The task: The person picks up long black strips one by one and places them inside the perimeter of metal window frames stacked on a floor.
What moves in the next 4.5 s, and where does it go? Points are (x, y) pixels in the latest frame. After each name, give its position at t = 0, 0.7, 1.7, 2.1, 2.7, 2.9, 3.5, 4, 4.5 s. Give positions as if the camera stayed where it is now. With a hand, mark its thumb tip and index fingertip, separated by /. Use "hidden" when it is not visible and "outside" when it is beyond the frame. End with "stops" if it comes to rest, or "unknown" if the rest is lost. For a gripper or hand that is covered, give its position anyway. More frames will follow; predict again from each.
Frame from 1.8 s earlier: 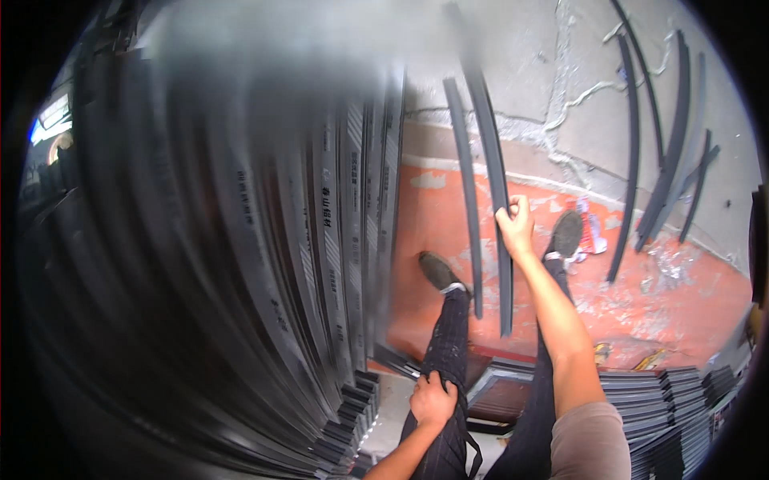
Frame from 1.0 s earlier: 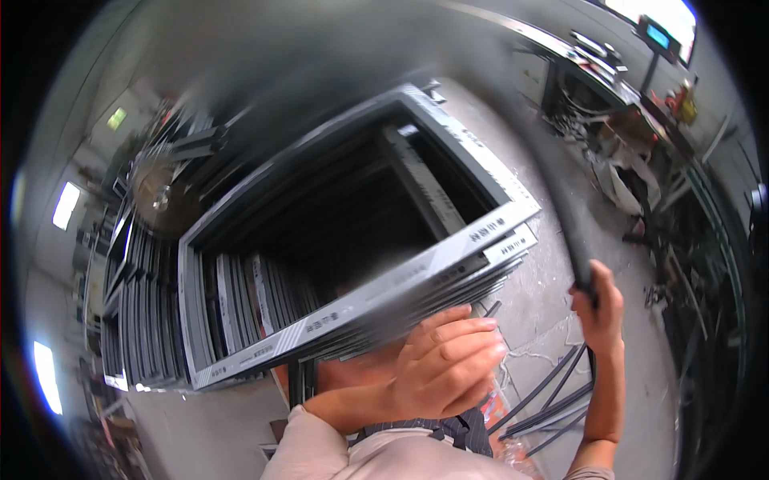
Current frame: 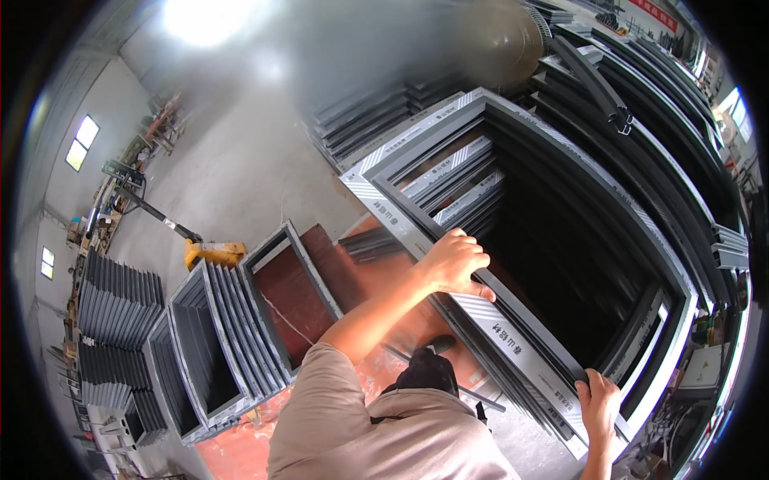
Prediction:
long black strip: (511, 306) (545, 352) (500, 325) (512, 335) (542, 324) (542, 323) (526, 342) (512, 328) (505, 314)
left hand: (491, 299)/(474, 270) (467, 254)/(454, 256) (438, 217)/(427, 228) (442, 220)/(429, 233) (454, 226)/(444, 229) (454, 226)/(444, 229) (444, 220)/(432, 231) (442, 209)/(428, 224) (447, 206)/(431, 222)
right hand: (582, 388)/(589, 378) (559, 376)/(570, 376) (549, 367)/(551, 362) (549, 372)/(557, 370) (567, 354)/(573, 354) (569, 353)/(574, 354) (554, 375)/(564, 375) (548, 369)/(556, 370) (551, 364)/(556, 364)

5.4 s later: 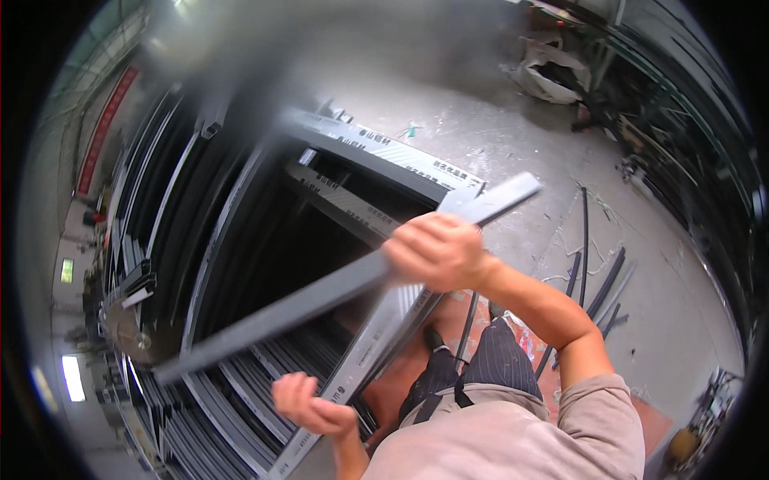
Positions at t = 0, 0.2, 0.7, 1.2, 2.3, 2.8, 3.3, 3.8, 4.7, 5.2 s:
long black strip: (342, 286) (445, 197) (555, 309) (536, 307) (588, 335) (588, 335) (588, 335) (588, 335) (588, 335) hidden
long black strip: (467, 326) (467, 326) (467, 326) (460, 318) (461, 397) (342, 375) (327, 372) (368, 336) (350, 344) (361, 345)
left hand: (312, 400)/(308, 385) (414, 389)/(419, 378) (474, 355)/(468, 355) (463, 327)/(454, 327) (566, 382)/(552, 375) (355, 390)/(330, 394) (301, 382)/(308, 398) (291, 403)/(304, 411) (286, 407)/(302, 414) (297, 399)/(310, 410)
right hand: (392, 282)/(398, 248) (537, 278)/(554, 266) (550, 342)/(548, 349) (531, 351)/(532, 356) (613, 351)/(614, 321) (460, 299)/(437, 277) (375, 308)/(362, 294) (360, 342)/(363, 322) (353, 339)/(361, 322) (365, 336)/(380, 320)

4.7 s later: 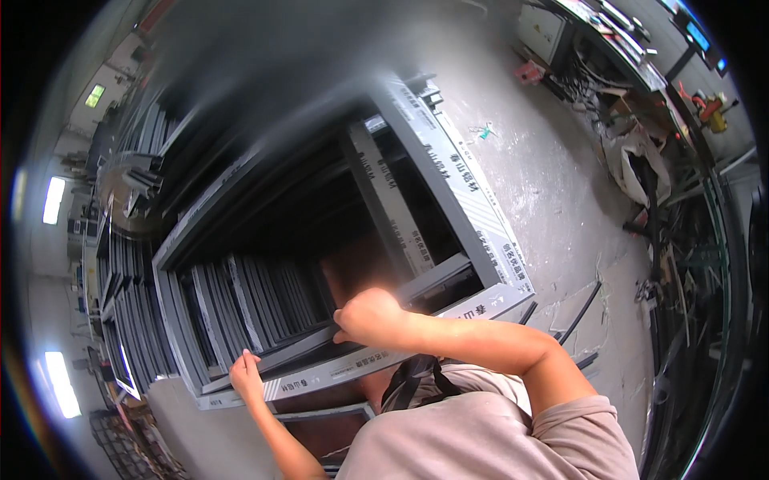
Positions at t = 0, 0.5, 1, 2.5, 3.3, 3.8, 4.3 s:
gray metal window frame: (330, 246) (330, 246) (330, 246) (317, 247) (352, 250) (373, 256) (375, 269)
left hand: (243, 351)/(254, 361) (257, 352)/(264, 364) (260, 353)/(267, 367) (268, 396)/(263, 398) (336, 433)/(340, 415) (354, 439)/(353, 426) (344, 442)/(346, 430)
right hand: (339, 341)/(353, 327) (351, 345)/(371, 334) (379, 325)/(380, 312) (474, 321)/(442, 282) (506, 422)/(492, 392) (496, 447)/(487, 415) (410, 204)/(392, 155)

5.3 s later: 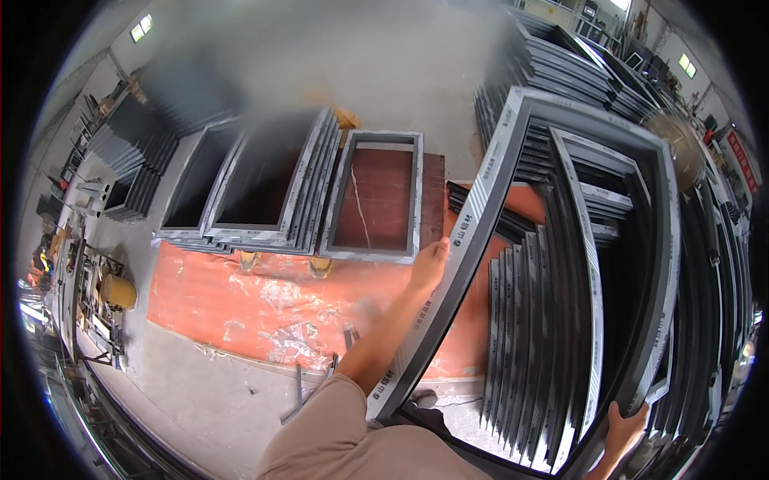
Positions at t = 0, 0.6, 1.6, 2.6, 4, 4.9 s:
gray metal window frame: (559, 294) (430, 185) (381, 175) (378, 189) (390, 190) (390, 190)
left hand: (443, 236)/(446, 251) (329, 170)/(335, 181) (328, 163)/(327, 175) (335, 191)/(326, 195) (325, 264)/(318, 258) (544, 232)/(560, 215)
right hand: (616, 406)/(647, 401) (528, 228)/(555, 217) (446, 184)/(463, 181) (416, 228)/(433, 225) (379, 300)/(386, 310) (554, 318)/(569, 318)

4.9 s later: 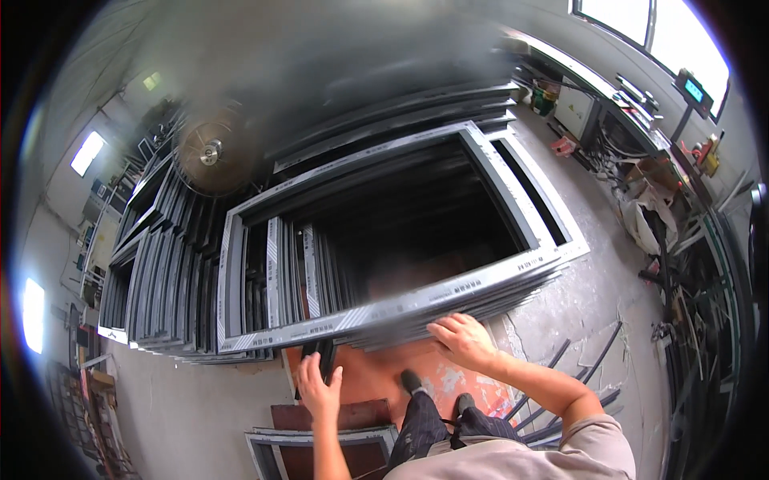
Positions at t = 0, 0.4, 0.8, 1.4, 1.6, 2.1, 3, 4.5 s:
long black strip: (562, 394) (562, 394) (562, 394) (562, 394) (562, 394) (562, 394) (560, 400) (560, 243)
gray metal window frame: (379, 238) (383, 240) (399, 241) (431, 235) (441, 227) (443, 234) stops
left hand: (344, 370)/(321, 354) (316, 347)/(312, 328) (338, 341)/(333, 325) (381, 343)/(374, 311) (439, 325)/(437, 284) (537, 280)/(530, 246) (496, 201)/(463, 194) (582, 316)/(589, 301)
right hand: (437, 346)/(434, 328) (446, 314)/(441, 293) (479, 301)/(479, 285) (504, 295)/(502, 280) (503, 301)/(508, 275) (478, 422)/(481, 424) (512, 423)/(509, 426) (616, 309)/(627, 293)

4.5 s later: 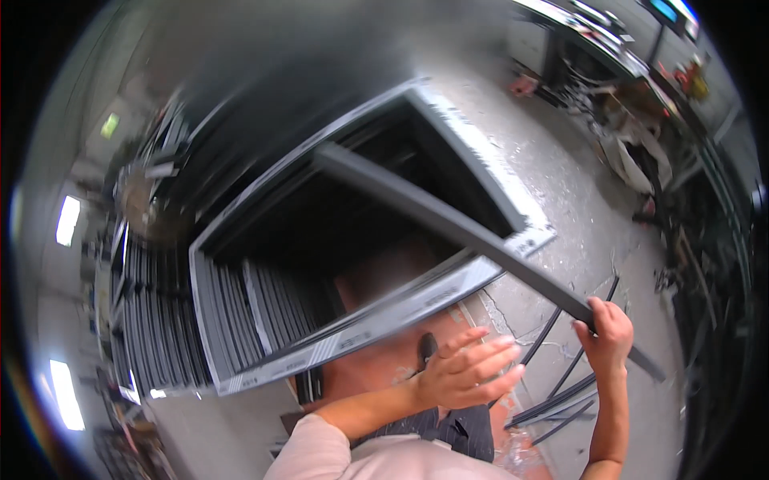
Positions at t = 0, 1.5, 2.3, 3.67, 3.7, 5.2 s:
long black strip: (487, 244) (408, 275) (366, 253) (317, 158) (318, 157) (506, 266)
left hand: (499, 362)/(506, 346) (306, 331)/(307, 342) (325, 312)/(309, 308) (280, 206)/(271, 202) (279, 205)/(270, 202) (494, 251)/(497, 218)
right hand: (573, 328)/(589, 307) (415, 300)/(433, 290) (407, 258)/(424, 244) (361, 146)/(355, 139) (360, 147)/(355, 140) (505, 385)/(517, 376)

